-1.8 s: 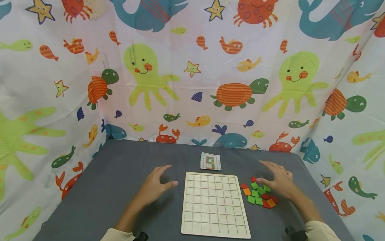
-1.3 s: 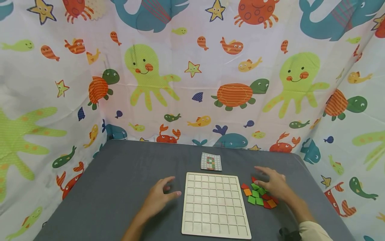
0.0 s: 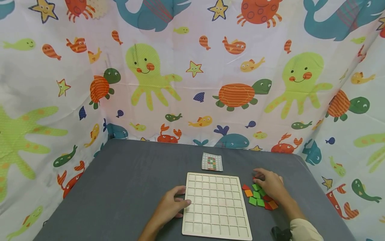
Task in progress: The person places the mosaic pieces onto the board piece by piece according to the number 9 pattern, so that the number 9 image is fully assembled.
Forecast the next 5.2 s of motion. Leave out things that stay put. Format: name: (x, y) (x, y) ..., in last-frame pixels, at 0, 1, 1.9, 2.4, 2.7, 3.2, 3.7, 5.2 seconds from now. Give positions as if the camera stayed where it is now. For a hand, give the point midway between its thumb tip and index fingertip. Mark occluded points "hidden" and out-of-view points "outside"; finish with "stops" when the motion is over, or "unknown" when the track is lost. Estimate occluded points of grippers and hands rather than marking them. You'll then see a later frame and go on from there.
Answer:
red quarter-circle mosaic tile: hidden (258, 179) (257, 179) (249, 178) (244, 178) (234, 179) (222, 181) (207, 185)
left hand: (191, 192) (191, 192) (188, 200) stops
right hand: (254, 175) (258, 176) (258, 176) (251, 174) (245, 173) (235, 175) (223, 177) (207, 180)

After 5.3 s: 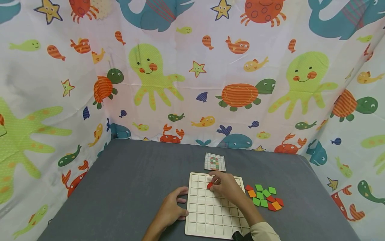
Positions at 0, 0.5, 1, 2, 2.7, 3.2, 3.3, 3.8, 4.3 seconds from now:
right hand: (210, 181) (208, 181) (209, 181) (217, 178) (228, 173) (233, 170) (235, 170) (241, 172) (249, 173)

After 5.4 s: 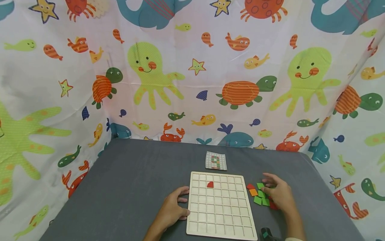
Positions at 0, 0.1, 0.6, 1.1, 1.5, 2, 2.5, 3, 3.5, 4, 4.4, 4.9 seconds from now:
green square mosaic tile: (260, 185) (260, 185) (260, 184) (259, 182) (250, 179) (240, 178) (230, 181) (222, 184) (220, 185) stops
right hand: (262, 180) (262, 180) (262, 180) (260, 178) (252, 175) (241, 175) (231, 177) (223, 180) (221, 181) (220, 181) (221, 181) (229, 177)

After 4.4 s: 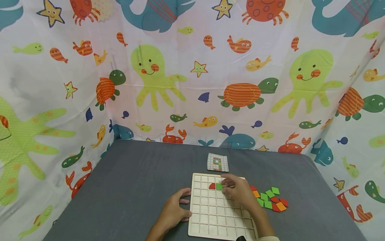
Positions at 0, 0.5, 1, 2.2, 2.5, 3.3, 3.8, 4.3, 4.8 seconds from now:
red quarter-circle mosaic tile: (253, 188) (253, 188) (253, 188) (253, 188) (252, 188) (252, 186) (251, 186) (252, 185) (246, 183)
right hand: (222, 182) (231, 179) (242, 177) (252, 182) (251, 182) (250, 182) (251, 181) (251, 180) (246, 179)

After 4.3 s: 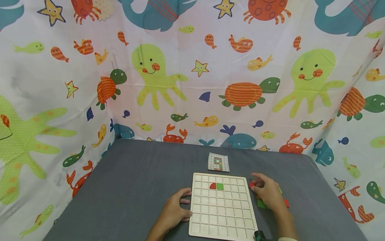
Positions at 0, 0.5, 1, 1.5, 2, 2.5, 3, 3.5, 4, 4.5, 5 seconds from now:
red quarter-circle mosaic tile: (253, 185) (247, 183) (239, 185) (234, 187) (234, 188) (234, 188) (234, 188) (234, 187) (230, 187) (228, 187) (227, 187)
right hand: (252, 180) (246, 179) (238, 180) (234, 182) (234, 184) (234, 183) (234, 184) (234, 183) (230, 183) stops

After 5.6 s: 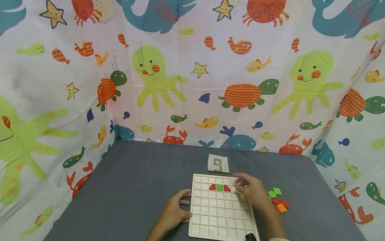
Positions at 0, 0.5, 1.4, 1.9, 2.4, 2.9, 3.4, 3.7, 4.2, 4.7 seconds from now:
green square mosaic tile: (277, 191) (277, 191) (277, 191) (277, 191) (277, 191) (276, 189) (269, 186) (260, 184) (246, 182) (234, 185)
right hand: (235, 180) (248, 178) (271, 183) (277, 185) (278, 187) (278, 185) (271, 183) (261, 180) (248, 179) (236, 180)

